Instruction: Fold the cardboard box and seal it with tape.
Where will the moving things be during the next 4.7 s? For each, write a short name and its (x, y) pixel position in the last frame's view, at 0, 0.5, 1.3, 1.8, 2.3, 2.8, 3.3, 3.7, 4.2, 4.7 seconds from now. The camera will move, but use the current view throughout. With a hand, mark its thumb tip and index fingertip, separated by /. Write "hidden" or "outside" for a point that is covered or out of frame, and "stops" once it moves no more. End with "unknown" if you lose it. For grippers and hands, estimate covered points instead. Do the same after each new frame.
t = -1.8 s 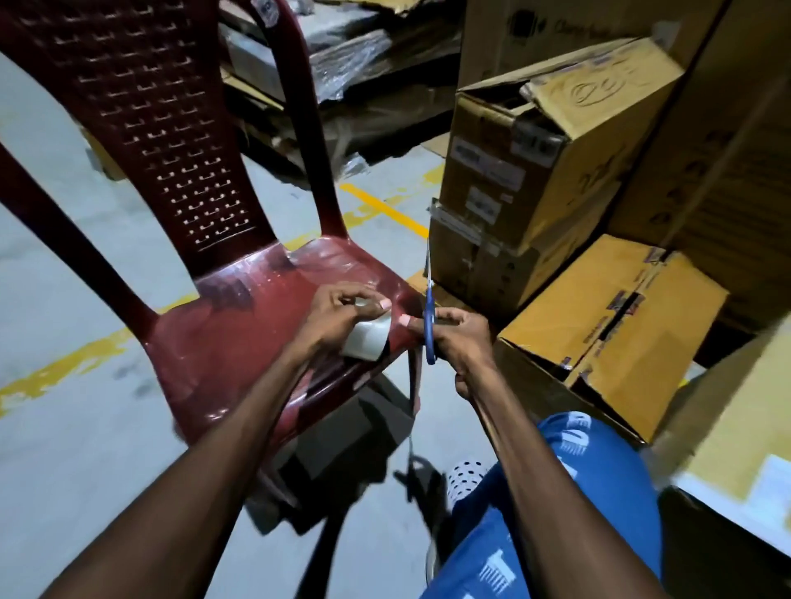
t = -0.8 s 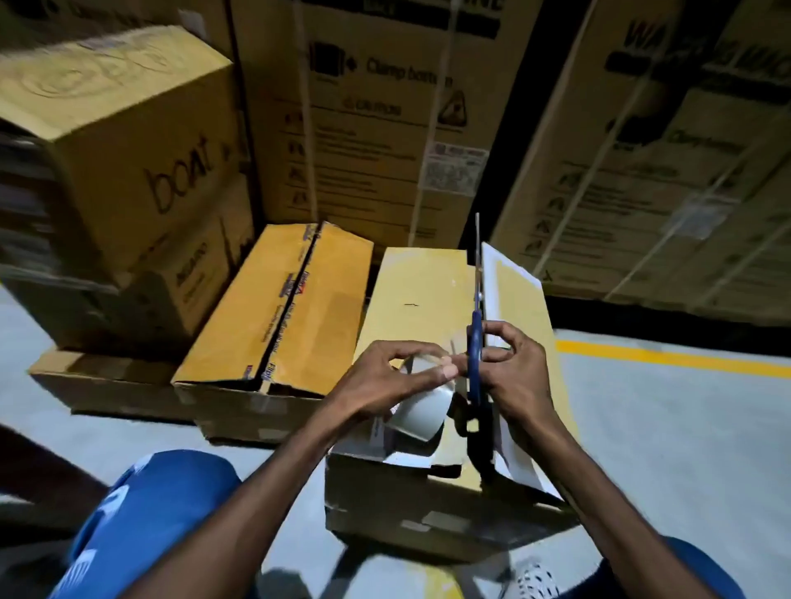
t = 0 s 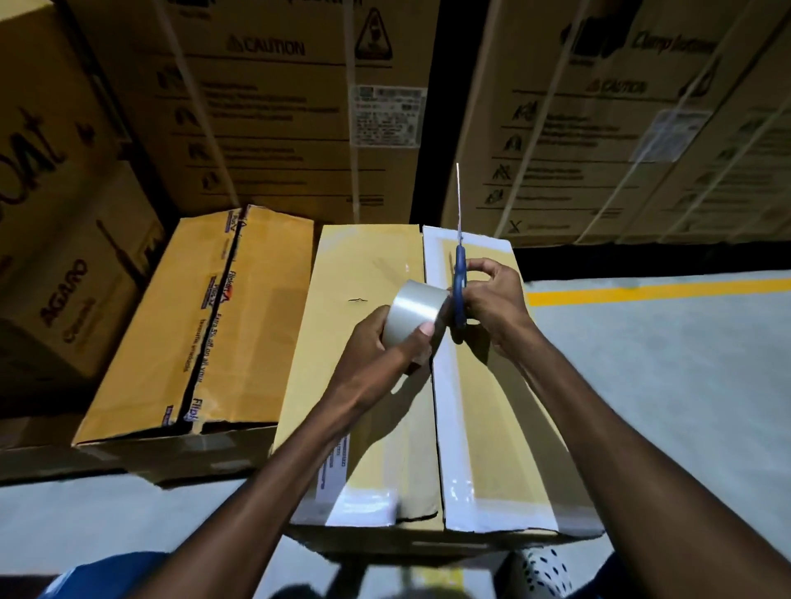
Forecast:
roll of clear tape: (417, 319) (433, 295) (429, 274) (423, 271) (425, 271) (425, 274) (436, 297) (432, 315) (434, 316) (433, 343)
blue-handled scissors: (460, 262) (455, 191) (434, 190) (427, 191) (432, 215) (415, 218) (434, 216) (416, 223) (410, 244) (421, 256)
left hand: (436, 326)/(423, 320) (447, 274)/(445, 287) (445, 276)/(440, 273) (440, 271)/(437, 274) (442, 275)/(439, 278) (446, 271)/(441, 289) (461, 285)/(448, 320) (461, 300)/(450, 325) (466, 304)/(453, 319) (467, 328)/(449, 346)
right hand: (452, 307)/(453, 273) (435, 239)/(454, 205) (434, 221)/(440, 195) (432, 216)/(431, 207) (433, 225)/(442, 223) (413, 241)/(421, 230) (420, 250)/(433, 224) (415, 263)/(433, 222) (418, 277)/(423, 244) (417, 295)/(425, 265)

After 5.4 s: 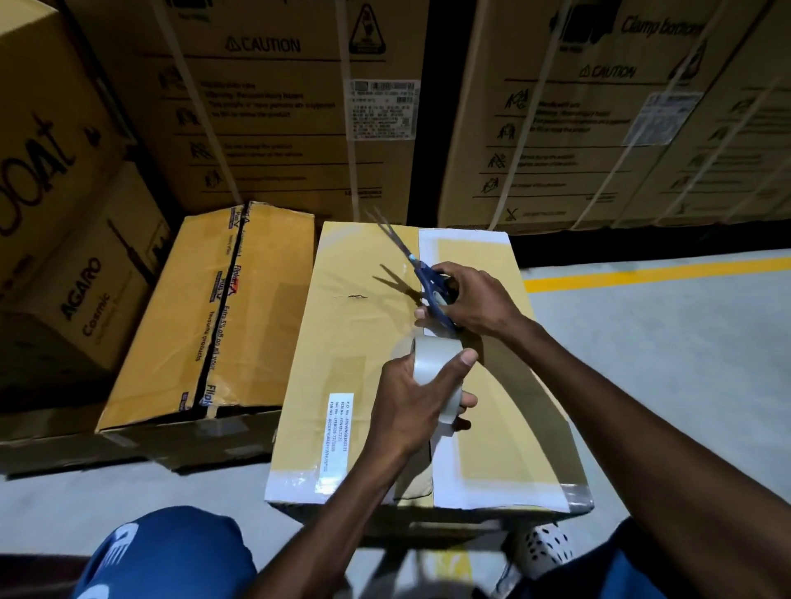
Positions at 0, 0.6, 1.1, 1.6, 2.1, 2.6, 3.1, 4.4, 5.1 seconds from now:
roll of clear tape: (438, 372) (439, 406) (440, 465) (440, 484) (459, 575) outside outside (424, 563) (428, 572)
blue-handled scissors: (418, 269) (426, 289) (412, 304) (412, 335) (416, 355) (407, 377) (402, 458) (536, 509) (533, 562)
left hand: (472, 352)/(460, 365) (474, 387)/(465, 400) (477, 444)/(465, 450) (473, 472)/(462, 463) (504, 552)/(490, 540) (456, 581)/outside (443, 555)/(415, 558) (428, 524)/(438, 529) (429, 527)/(437, 533)
right hand: (420, 309)/(428, 277) (416, 342)/(426, 312) (428, 340)/(435, 307) (429, 377)/(436, 339) (429, 407)/(437, 360) (433, 413)/(441, 380) (432, 507)/(423, 448) outside/(524, 515) outside/(526, 564)

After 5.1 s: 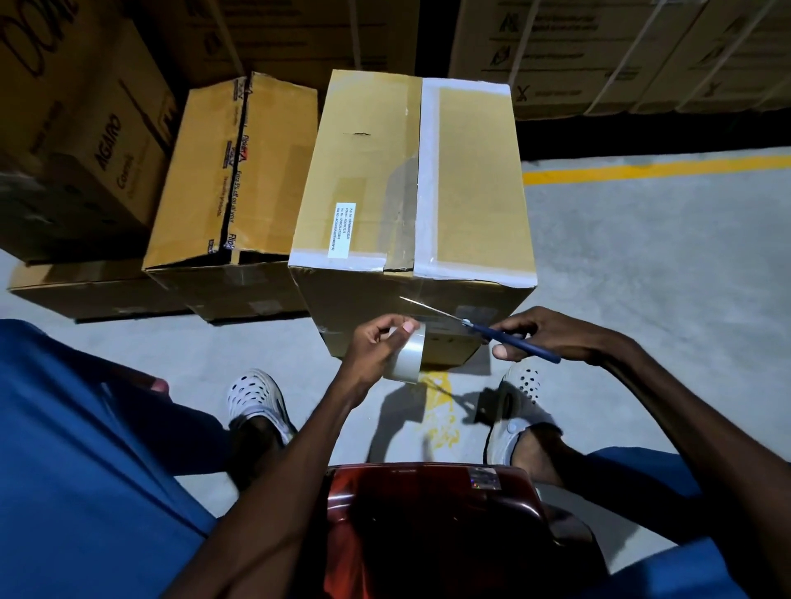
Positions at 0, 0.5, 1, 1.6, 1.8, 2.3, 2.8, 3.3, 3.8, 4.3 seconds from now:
roll of clear tape: (407, 352) (402, 361) (365, 380) (357, 372) (354, 367) (343, 387) (351, 340) (239, 322) (233, 275) (231, 258)
blue-handled scissors: (482, 331) (471, 334) (405, 233) (388, 273) (387, 254) (377, 290) (417, 243) (549, 226) (598, 236) (608, 252)
left hand: (409, 323)/(415, 328) (410, 329)/(416, 335) (377, 348)/(383, 352) (367, 337)/(375, 344) (366, 331)/(372, 339) (366, 343)/(365, 359) (360, 325)/(335, 274) (258, 302)/(248, 303) (275, 283)/(240, 284) (285, 268)/(242, 263)
right hand: (500, 350)/(481, 344) (485, 361)/(478, 350) (419, 271)/(418, 227) (419, 283)/(412, 245) (412, 280)/(408, 246) (361, 350)/(380, 307) (382, 294)/(407, 259) (486, 258)/(519, 244) (532, 260)/(568, 249) (542, 272)/(580, 263)

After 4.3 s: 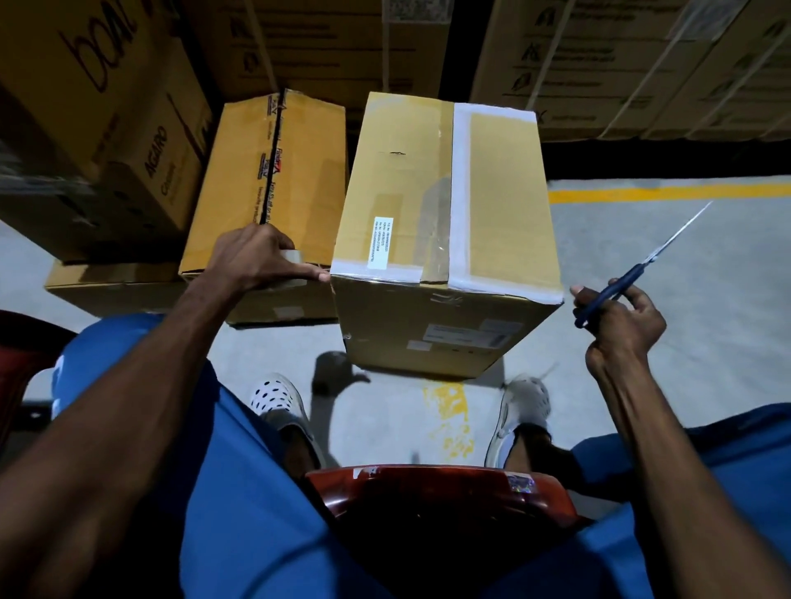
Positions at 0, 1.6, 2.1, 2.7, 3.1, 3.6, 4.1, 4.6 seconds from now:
roll of clear tape: (279, 267) (304, 284) (304, 283) (304, 283) (306, 286) (307, 295) (367, 312) (349, 317)
blue-handled scissors: (634, 273) (585, 307) (556, 295) (498, 320) (463, 305) (421, 310) (468, 316) (435, 322)
pale yellow cardboard box with white edges: (446, 232) (446, 232) (446, 232) (446, 232) (446, 232) (450, 228) (482, 227) (482, 229)
left hand: (332, 278)/(286, 271) (346, 266)/(330, 261) (345, 271)/(332, 259) (353, 268)/(334, 257) (349, 272)/(335, 259) (356, 278)/(342, 272) (412, 300)/(398, 290) (392, 314)/(391, 287)
right hand: (569, 289)/(606, 282) (557, 314)/(563, 314) (565, 309)/(565, 288) (531, 307)/(512, 285) (500, 305)/(483, 277) (452, 297)/(442, 275) (497, 306)/(478, 280) (463, 315)/(449, 280)

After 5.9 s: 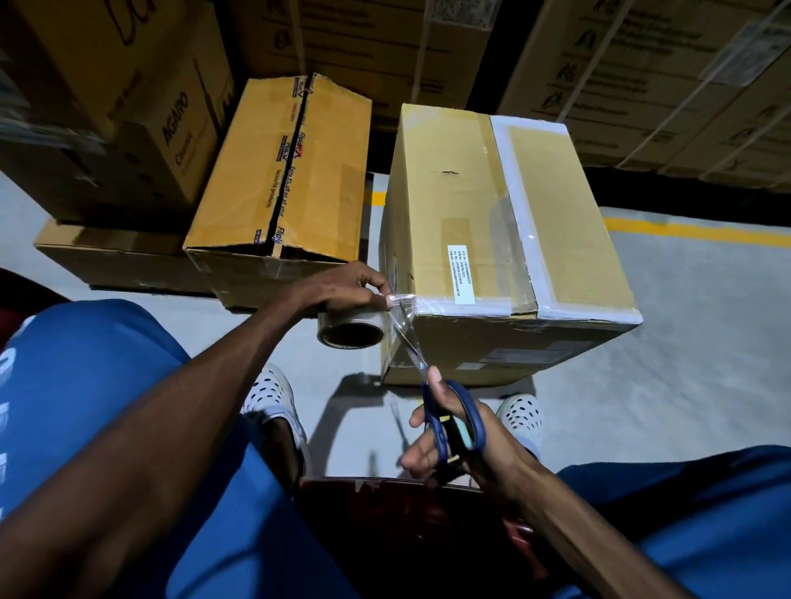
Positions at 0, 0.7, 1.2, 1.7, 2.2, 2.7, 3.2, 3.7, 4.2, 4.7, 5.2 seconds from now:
roll of clear tape: (351, 325) (323, 329) (298, 306) (287, 292) (351, 235) (366, 189) (350, 213) (319, 261) (419, 202) (451, 205) (446, 191)
blue-handled scissors: (433, 389) (404, 372) (411, 302) (390, 360) (442, 301) (595, 196) (591, 221) (573, 291) (527, 184) (495, 144) (543, 136)
pale yellow cardboard box with white edges: (501, 245) (501, 245) (501, 245) (501, 245) (501, 245) (495, 257) (457, 278) (430, 324) (435, 334) stops
left hand: (392, 304)/(390, 311) (361, 311)/(362, 313) (334, 287)/(336, 291) (325, 271)/(324, 281) (381, 199)/(371, 206) (391, 200)/(354, 167) (366, 220)/(334, 195) (335, 273)/(306, 239) (424, 179)/(422, 159) (468, 193)/(477, 175) (480, 167)/(449, 159)
right hand: (430, 368)/(409, 425) (378, 368)/(381, 399) (433, 322)/(428, 302) (424, 333)/(412, 312) (474, 317)/(461, 276) (581, 222)/(603, 226) (560, 244)/(592, 263) (553, 308)/(589, 325) (507, 215)/(526, 200) (464, 189)/(487, 160) (502, 174)/(520, 157)

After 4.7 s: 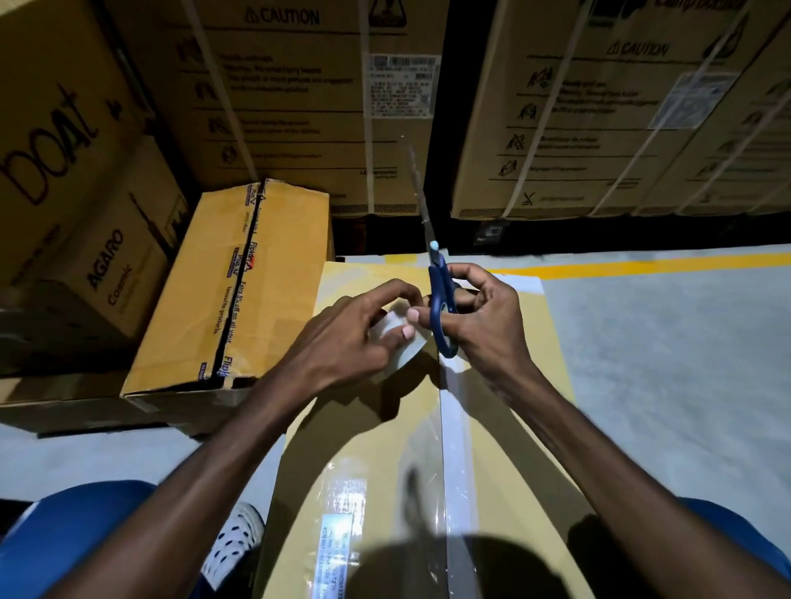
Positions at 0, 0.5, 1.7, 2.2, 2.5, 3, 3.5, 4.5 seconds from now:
roll of clear tape: (395, 340) (385, 326) (281, 264) (289, 269) (289, 274) (291, 279) (293, 281) (299, 283)
blue-handled scissors: (436, 262) (492, 239) (595, 249) (592, 249) (578, 269) (593, 252) (546, 246) (422, 225)
left hand: (413, 323)/(421, 300) (417, 302)/(388, 282) (323, 236)/(292, 251) (328, 250)/(293, 261) (333, 254)/(295, 266) (326, 254)/(293, 272) (324, 255)/(293, 273) (325, 252)/(295, 267)
right hand: (409, 317)/(432, 277) (454, 285)/(472, 262) (558, 270)/(574, 261) (557, 277)/(571, 266) (549, 294)/(547, 286) (552, 273)/(575, 270) (523, 274)/(540, 272) (422, 264)/(425, 253)

